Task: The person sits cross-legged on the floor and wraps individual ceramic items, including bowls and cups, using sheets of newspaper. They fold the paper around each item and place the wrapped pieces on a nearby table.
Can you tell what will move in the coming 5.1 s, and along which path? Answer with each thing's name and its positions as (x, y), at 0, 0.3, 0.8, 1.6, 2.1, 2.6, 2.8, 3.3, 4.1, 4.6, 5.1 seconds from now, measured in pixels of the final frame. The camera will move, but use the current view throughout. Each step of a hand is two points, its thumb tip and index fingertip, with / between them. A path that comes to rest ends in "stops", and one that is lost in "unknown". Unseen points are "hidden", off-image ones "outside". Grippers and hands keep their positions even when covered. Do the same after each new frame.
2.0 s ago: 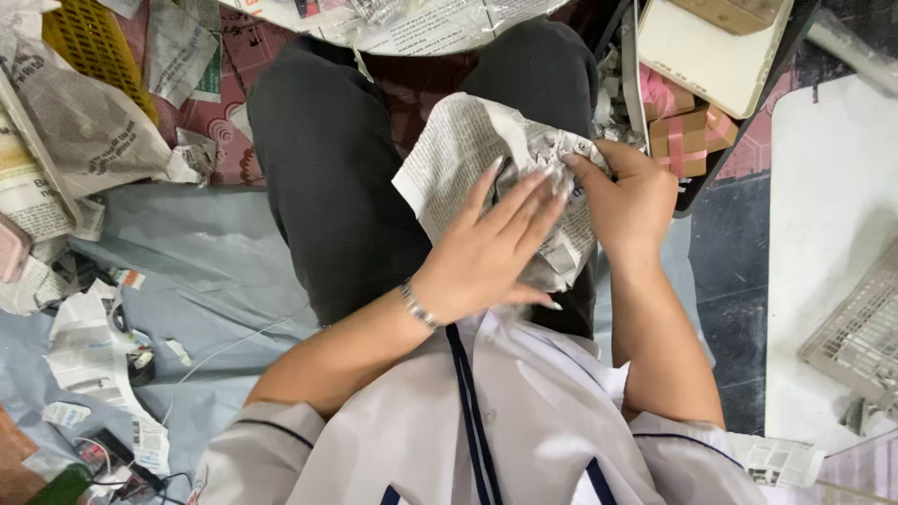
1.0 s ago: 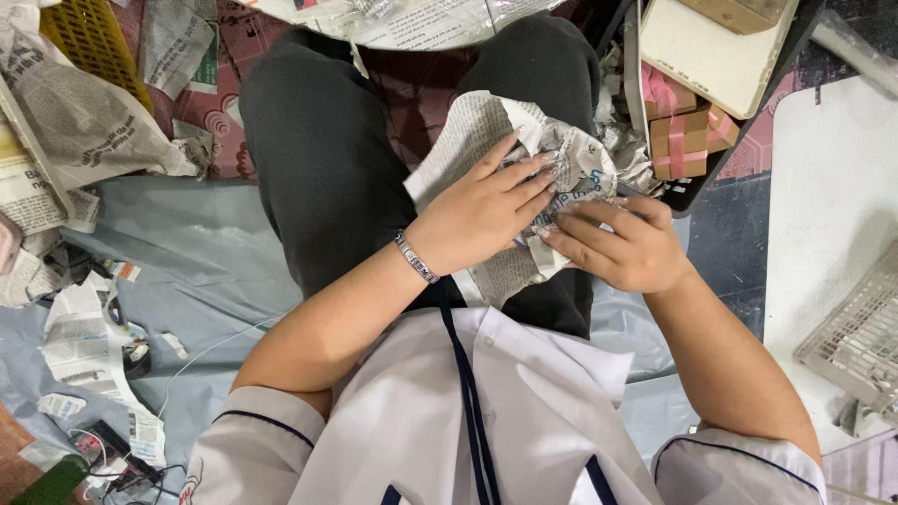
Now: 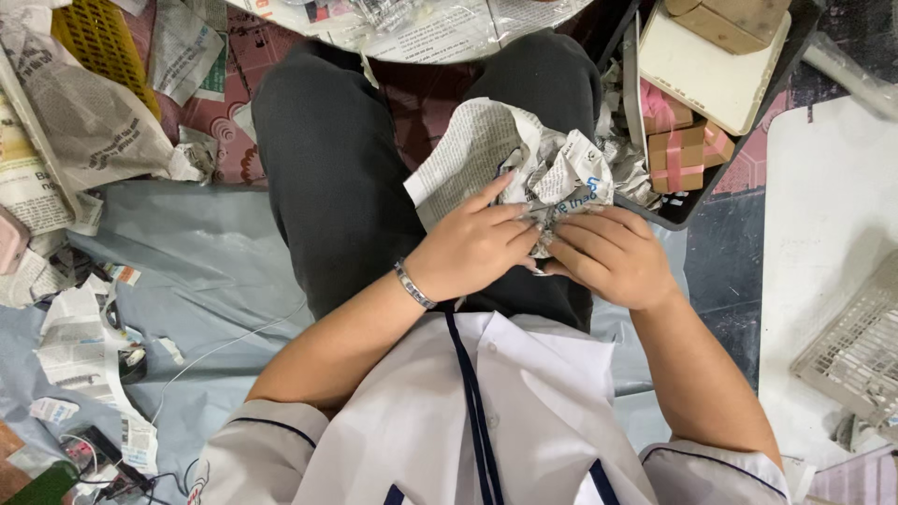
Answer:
newspaper-wrapped bowl: (533, 175) (538, 171) (533, 152) (566, 151) (582, 157) (562, 177) (560, 181) (564, 195) (534, 288) (538, 295) (534, 277)
left hand: (531, 265)/(535, 232) (460, 251)/(437, 200) (507, 222)/(490, 189) (523, 207)/(533, 164) (537, 219)/(513, 208) (523, 211)/(506, 211) (528, 211)/(506, 213) (536, 217)/(517, 214) (521, 300)/(549, 258) (535, 294)/(547, 279) (541, 287)/(557, 257)
right hand: (545, 262)/(553, 241) (546, 243)/(543, 231) (523, 233)/(533, 221) (524, 227)/(533, 216) (570, 229)/(613, 183) (587, 175)/(579, 147) (582, 207)/(569, 154) (580, 191)/(628, 111) (550, 278)/(546, 250) (563, 297)/(579, 262) (504, 325)/(504, 298)

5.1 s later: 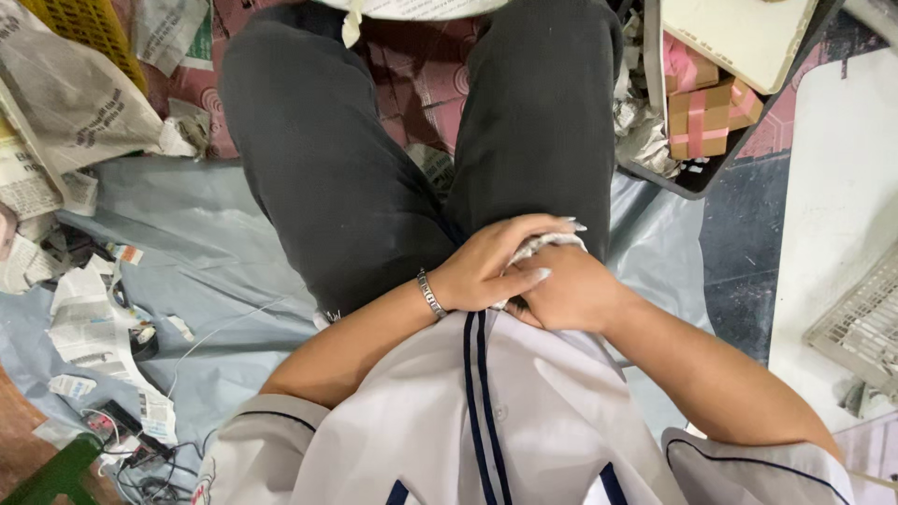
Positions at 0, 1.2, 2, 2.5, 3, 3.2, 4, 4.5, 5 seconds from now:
newspaper-wrapped bowl: (537, 255) (515, 258) (530, 257) (509, 263) (507, 300) (507, 309) (529, 292) (527, 234) (516, 194)
left hand: (545, 267)/(561, 235) (515, 228)/(545, 203) (521, 310)/(497, 273) (460, 280)/(489, 205) (522, 261)/(548, 235) (530, 269)/(555, 236) (525, 268)/(550, 243) (468, 176)/(518, 170) (444, 139)/(477, 155)
right hand: (506, 306)/(506, 277) (512, 318)/(531, 297) (551, 287)/(558, 287) (536, 328)/(548, 293) (516, 350)/(505, 295) (512, 354)/(496, 298) (587, 345)/(578, 285) (615, 222)/(572, 214) (600, 164)/(562, 168)

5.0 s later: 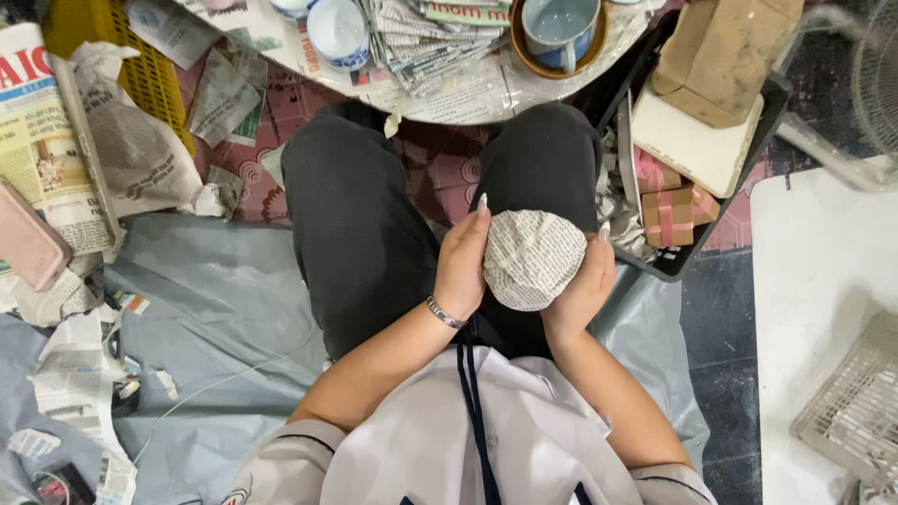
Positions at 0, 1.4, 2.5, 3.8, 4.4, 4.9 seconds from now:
newspaper-wrapped bowl: (533, 258) (511, 175) outside outside outside outside
left hand: (477, 211)/(502, 225) (443, 151)/(485, 144) (553, 124)/(555, 136) unknown
right hand: (602, 239)/(570, 240) (551, 204)/(534, 164) outside outside outside outside

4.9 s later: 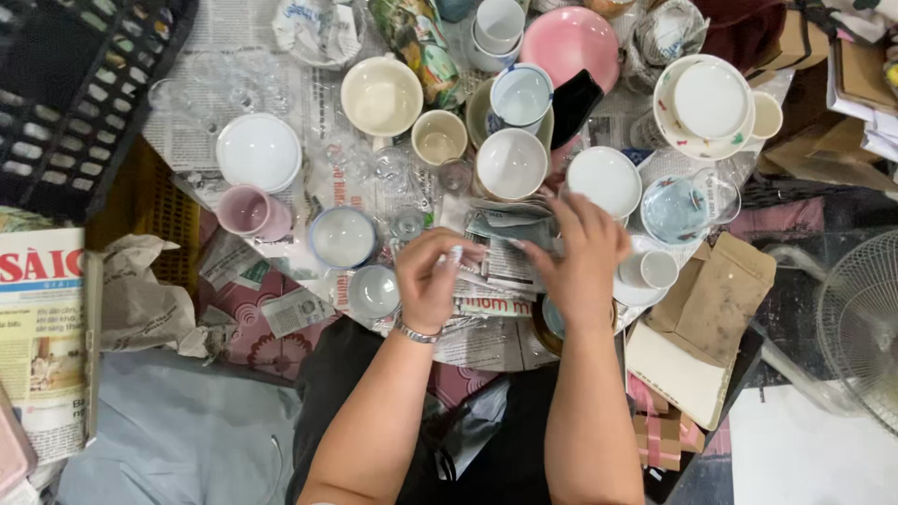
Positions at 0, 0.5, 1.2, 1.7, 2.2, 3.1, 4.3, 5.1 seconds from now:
newspaper sheet with blue headline: (508, 224) (523, 234) (513, 219) (539, 209) (560, 248) (551, 225) (530, 245) (465, 200)
left hand: (460, 248)/(478, 251) (494, 238)/(471, 200) (504, 263)/(481, 262) (460, 240)/(462, 244) (447, 229)/(449, 240) (503, 259)/(496, 253) (467, 228)/(442, 200) (379, 203)/(367, 186)
right hand: (527, 246)/(553, 196) (586, 245)/(591, 241) (531, 270)/(559, 220) (609, 241)/(602, 222) (689, 264)/(697, 253) (568, 275)/(574, 259) (490, 364)/(492, 352) (587, 228)/(598, 186)

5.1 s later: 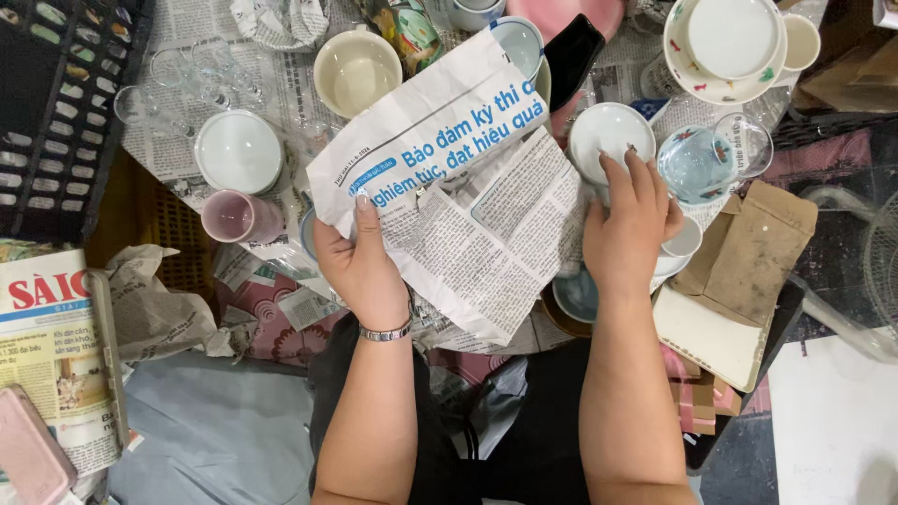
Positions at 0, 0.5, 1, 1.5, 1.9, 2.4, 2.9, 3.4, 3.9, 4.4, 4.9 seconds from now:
newspaper sheet with blue headline: (456, 189) (455, 191) (457, 195) (471, 199) (518, 293) outside outside outside (611, 489) (608, 472) (608, 453)
small white ceramic dish: (612, 140) (611, 142) (615, 142) (627, 163) (857, 424) outside outside outside outside outside outside
left hand: (362, 203)/(349, 185) (362, 203)/(346, 183) (368, 202)/(358, 182) (377, 202)/(366, 180) (470, 340)/(459, 312) outside outside/(684, 475) (594, 404)/(632, 386) (589, 406)/(630, 416) (642, 432)/(616, 417) outside
right hand: (596, 205)/(607, 158) (604, 187)/(605, 171) (597, 191)/(604, 166) (631, 188)/(638, 180) (797, 398)/(815, 406) outside outside outside outside outside outside

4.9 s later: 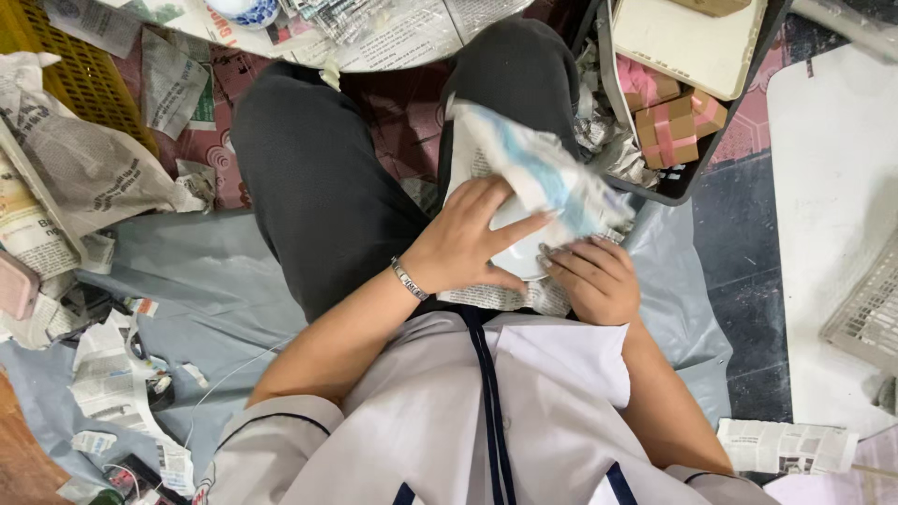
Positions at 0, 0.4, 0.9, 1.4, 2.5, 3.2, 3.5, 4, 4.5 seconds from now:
newspaper sheet with blue headline: (530, 189) (520, 176) (532, 192) (526, 197) (546, 203) (533, 200) (542, 196) (521, 181) (520, 191)
small white ceramic dish: (521, 241) (537, 214) (542, 216) (530, 211) hidden hidden hidden (537, 198) (538, 199)
left hand: (522, 298)/(555, 221) (534, 281)/(548, 231) (524, 265)/(551, 221) (526, 260)/(541, 170) (499, 261)/(525, 240) (497, 260)/(527, 240) (499, 261)/(529, 240) (509, 285)/(527, 252) (469, 253)/(460, 248)
right hand: (558, 273)/(550, 265) (590, 282)/(606, 260) (571, 317)/(570, 288) (550, 267)/(547, 243) (614, 238)/(643, 184) (600, 233)/(610, 214) (634, 211)/(642, 190) (553, 219)/(551, 206) (557, 210)/(555, 202)

